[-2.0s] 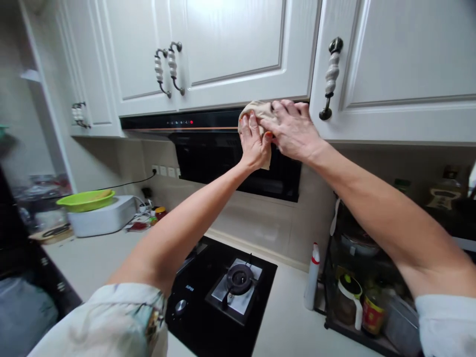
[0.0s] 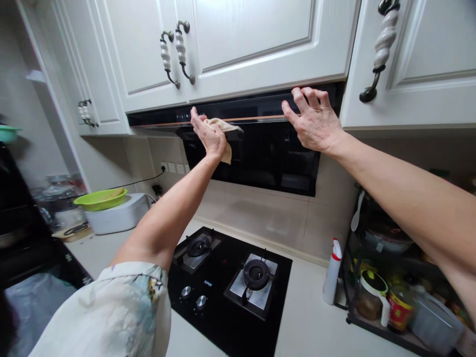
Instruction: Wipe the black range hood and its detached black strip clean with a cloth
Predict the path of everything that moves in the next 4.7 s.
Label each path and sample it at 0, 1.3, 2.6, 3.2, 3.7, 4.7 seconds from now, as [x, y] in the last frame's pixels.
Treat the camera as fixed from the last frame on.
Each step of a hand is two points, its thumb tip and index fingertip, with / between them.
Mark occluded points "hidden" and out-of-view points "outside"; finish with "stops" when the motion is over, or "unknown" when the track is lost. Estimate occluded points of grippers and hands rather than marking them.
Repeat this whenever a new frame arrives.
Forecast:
beige cleaning cloth: hidden [255, 121] [292, 145] [253, 155] [274, 163] [248, 175]
right hand: [292, 125]/[279, 104] [303, 123]/[292, 99] [311, 177]/[319, 162] [310, 182]/[320, 167] [309, 183]/[320, 167] [310, 186]/[321, 170]

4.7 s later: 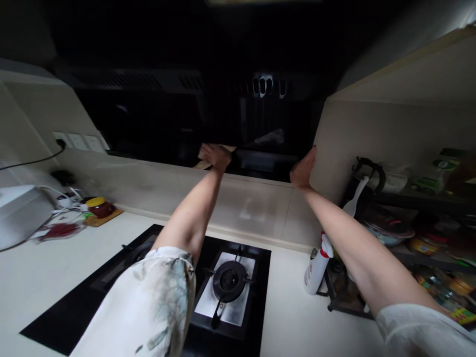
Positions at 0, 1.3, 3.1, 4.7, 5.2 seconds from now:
beige cleaning cloth: [212, 156] [263, 174] hidden [301, 154] [309, 115]
left hand: [223, 148]/[220, 144] [273, 181]/[270, 165] unknown
right hand: [297, 170]/[312, 148] [294, 164]/[310, 145] [299, 171]/[311, 152] [298, 156]/[302, 146] [303, 123]/[301, 107]

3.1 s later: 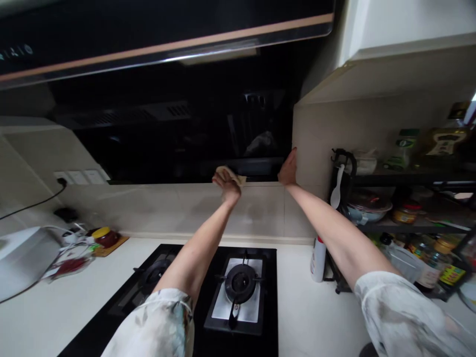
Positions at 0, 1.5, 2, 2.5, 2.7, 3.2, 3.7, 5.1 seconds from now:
beige cleaning cloth: hidden [286, 154] [285, 119] [271, 106] [245, 110] [280, 121] [281, 165] [288, 175]
right hand: [286, 169]/[294, 151] [283, 156]/[285, 146] [281, 127]/[277, 113] [264, 115]/[259, 100] [237, 116]/[225, 111] [282, 126]/[275, 122] [283, 168]/[275, 168] [286, 172]/[287, 167]

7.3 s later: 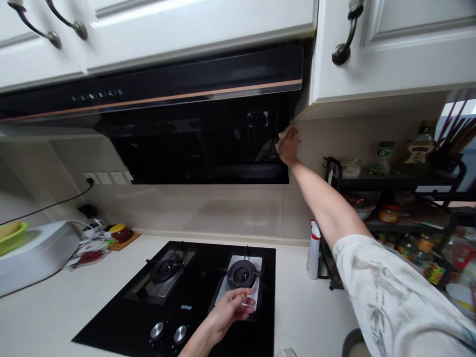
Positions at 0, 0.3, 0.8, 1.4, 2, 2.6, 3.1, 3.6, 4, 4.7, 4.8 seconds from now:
beige cleaning cloth: [284, 136] [283, 170] [286, 131] [271, 133] [224, 147] [278, 138] [252, 133] [191, 135] [263, 132] [239, 170] [236, 175]
left hand: [250, 293]/[252, 293] [259, 298]/[259, 298] [261, 297]/[260, 299] [256, 294]/[256, 297] [208, 289]/[218, 293] [204, 277]/[216, 282] [204, 273]/[213, 279] [178, 276]/[189, 281] [185, 274]/[194, 279] [195, 278]/[200, 283] [197, 278]/[203, 284]
right hand: [283, 139]/[291, 127] [284, 169]/[287, 164] [279, 139]/[280, 126] [265, 143]/[261, 131] [226, 158]/[218, 148] [264, 146]/[275, 133] [241, 139]/[248, 127] [188, 144]/[184, 137] [257, 142]/[261, 130] unknown

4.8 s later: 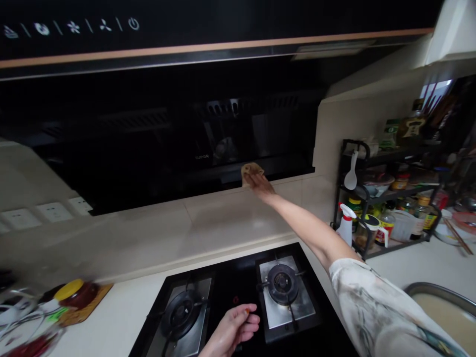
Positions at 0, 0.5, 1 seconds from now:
beige cleaning cloth: [251, 173] [306, 166] [229, 180]
left hand: [251, 306]/[254, 309] [248, 310]/[251, 312] [221, 249]/[231, 248]
right hand: [253, 183]/[243, 175] [303, 177]/[300, 165] [228, 191]/[218, 183]

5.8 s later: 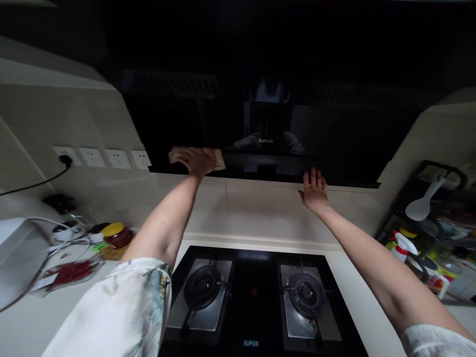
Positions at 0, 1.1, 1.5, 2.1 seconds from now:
beige cleaning cloth: hidden [164, 167] [155, 155] [154, 129]

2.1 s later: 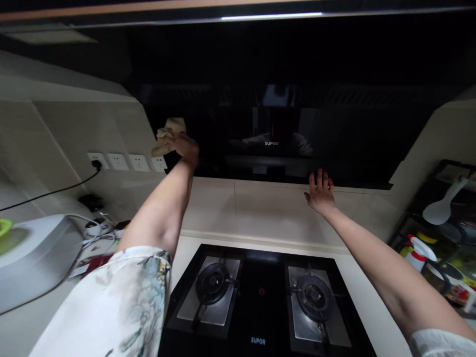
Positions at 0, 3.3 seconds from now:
beige cleaning cloth: [170, 135] [211, 139]
left hand: [184, 134]/[173, 128] [221, 133]/[202, 121]

